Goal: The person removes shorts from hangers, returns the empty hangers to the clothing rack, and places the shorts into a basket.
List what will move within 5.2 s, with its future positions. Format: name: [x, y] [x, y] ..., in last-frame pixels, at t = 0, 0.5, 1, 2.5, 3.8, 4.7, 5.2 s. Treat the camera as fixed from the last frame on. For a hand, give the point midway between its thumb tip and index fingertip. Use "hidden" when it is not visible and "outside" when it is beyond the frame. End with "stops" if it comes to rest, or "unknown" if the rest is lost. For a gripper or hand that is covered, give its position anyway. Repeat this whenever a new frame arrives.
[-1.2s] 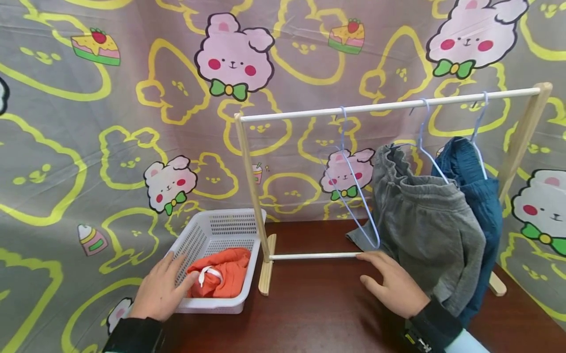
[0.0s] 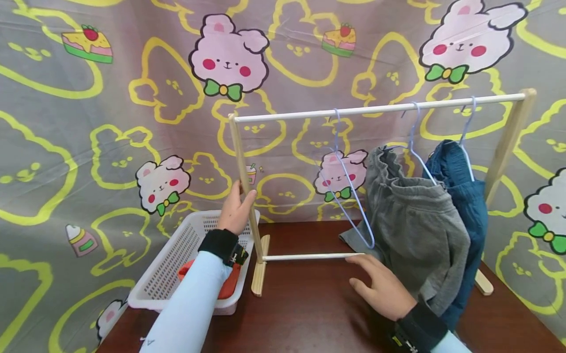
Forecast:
gray drawstring shorts: [416, 237] [416, 237] [416, 237] [410, 231] [413, 231] [411, 234] [407, 246]
light blue wire hanger: [417, 159] [417, 159] [417, 159] [412, 155] [413, 156] [399, 153] [370, 181]
right hand: [348, 270] [351, 271] [355, 268] [426, 184] [444, 179] [450, 182] [429, 206]

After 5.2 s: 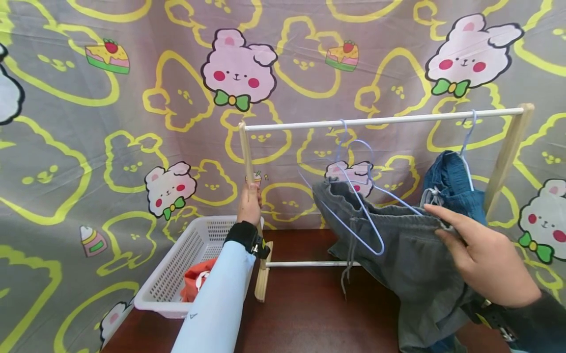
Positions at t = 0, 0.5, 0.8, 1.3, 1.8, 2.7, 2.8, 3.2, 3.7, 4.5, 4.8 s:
gray drawstring shorts: [411, 257] [406, 268] [395, 277] [379, 283] [366, 295] [358, 294] [358, 294] [357, 291] [358, 290] [348, 299] [347, 299]
light blue wire hanger: [375, 191] [369, 207] [353, 222] [341, 234] [329, 245] [324, 245] [324, 244] [325, 240] [329, 238] [322, 239] [318, 240]
left hand: [255, 186] [254, 187] [254, 186] [254, 187] [253, 189] [247, 199] [247, 203] [253, 224] [265, 254] [275, 257] [278, 257]
right hand: [433, 218] [434, 230] [422, 242] [406, 254] [391, 266] [388, 261] [388, 260] [391, 256] [393, 254] [383, 258] [379, 258]

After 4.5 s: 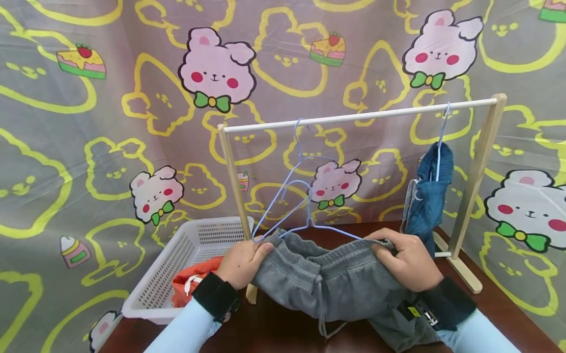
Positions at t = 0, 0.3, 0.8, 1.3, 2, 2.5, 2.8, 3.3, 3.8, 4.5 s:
gray drawstring shorts: [341, 284] [340, 284] [339, 285] [338, 284] [339, 279] [341, 277] [340, 277] [334, 289] [331, 293] [332, 296]
light blue wire hanger: [312, 230] [309, 231] [307, 234] [305, 234] [299, 223] [294, 220] [294, 220] [296, 224] [297, 228] [303, 233]
left hand: [268, 251] [271, 251] [275, 251] [273, 248] [263, 242] [260, 238] [258, 237] [258, 242] [259, 243] [264, 246]
right hand: [371, 243] [367, 243] [365, 243] [365, 235] [387, 237] [396, 237] [396, 240] [380, 256] [370, 251] [374, 244]

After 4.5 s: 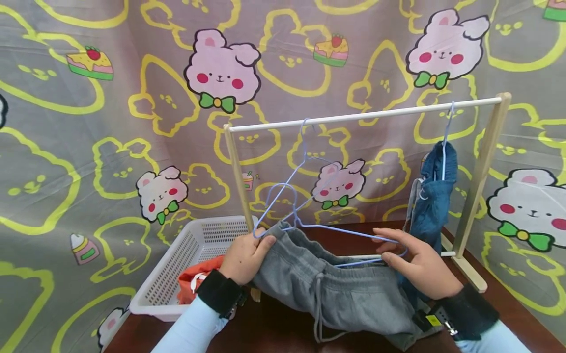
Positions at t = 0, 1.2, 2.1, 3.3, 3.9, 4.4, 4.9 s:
gray drawstring shorts: [336, 294] [331, 300] [334, 303] [324, 301] stops
light blue wire hanger: [307, 232] [322, 230] [348, 220] [385, 191] [388, 165] [376, 160] [354, 166]
right hand: [378, 243] [406, 235] [443, 226] [473, 211] [472, 194] [430, 188] [390, 207]

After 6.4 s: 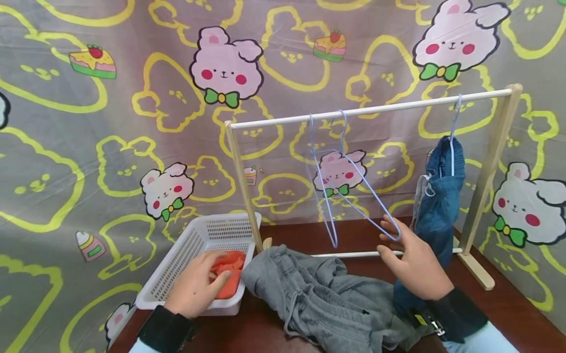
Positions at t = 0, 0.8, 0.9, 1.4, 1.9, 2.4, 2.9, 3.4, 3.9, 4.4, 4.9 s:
gray drawstring shorts: [329, 301] [329, 301] [329, 301] [329, 301] [329, 301] [329, 301] [329, 301] [307, 307] [312, 310] [300, 304] [279, 282]
left hand: [228, 265] [176, 271] [174, 270] [176, 275] stops
right hand: [380, 230] [377, 232] [376, 233] [361, 243] [336, 254] [301, 281] [302, 297] [304, 299] [308, 300] [300, 283] [289, 256]

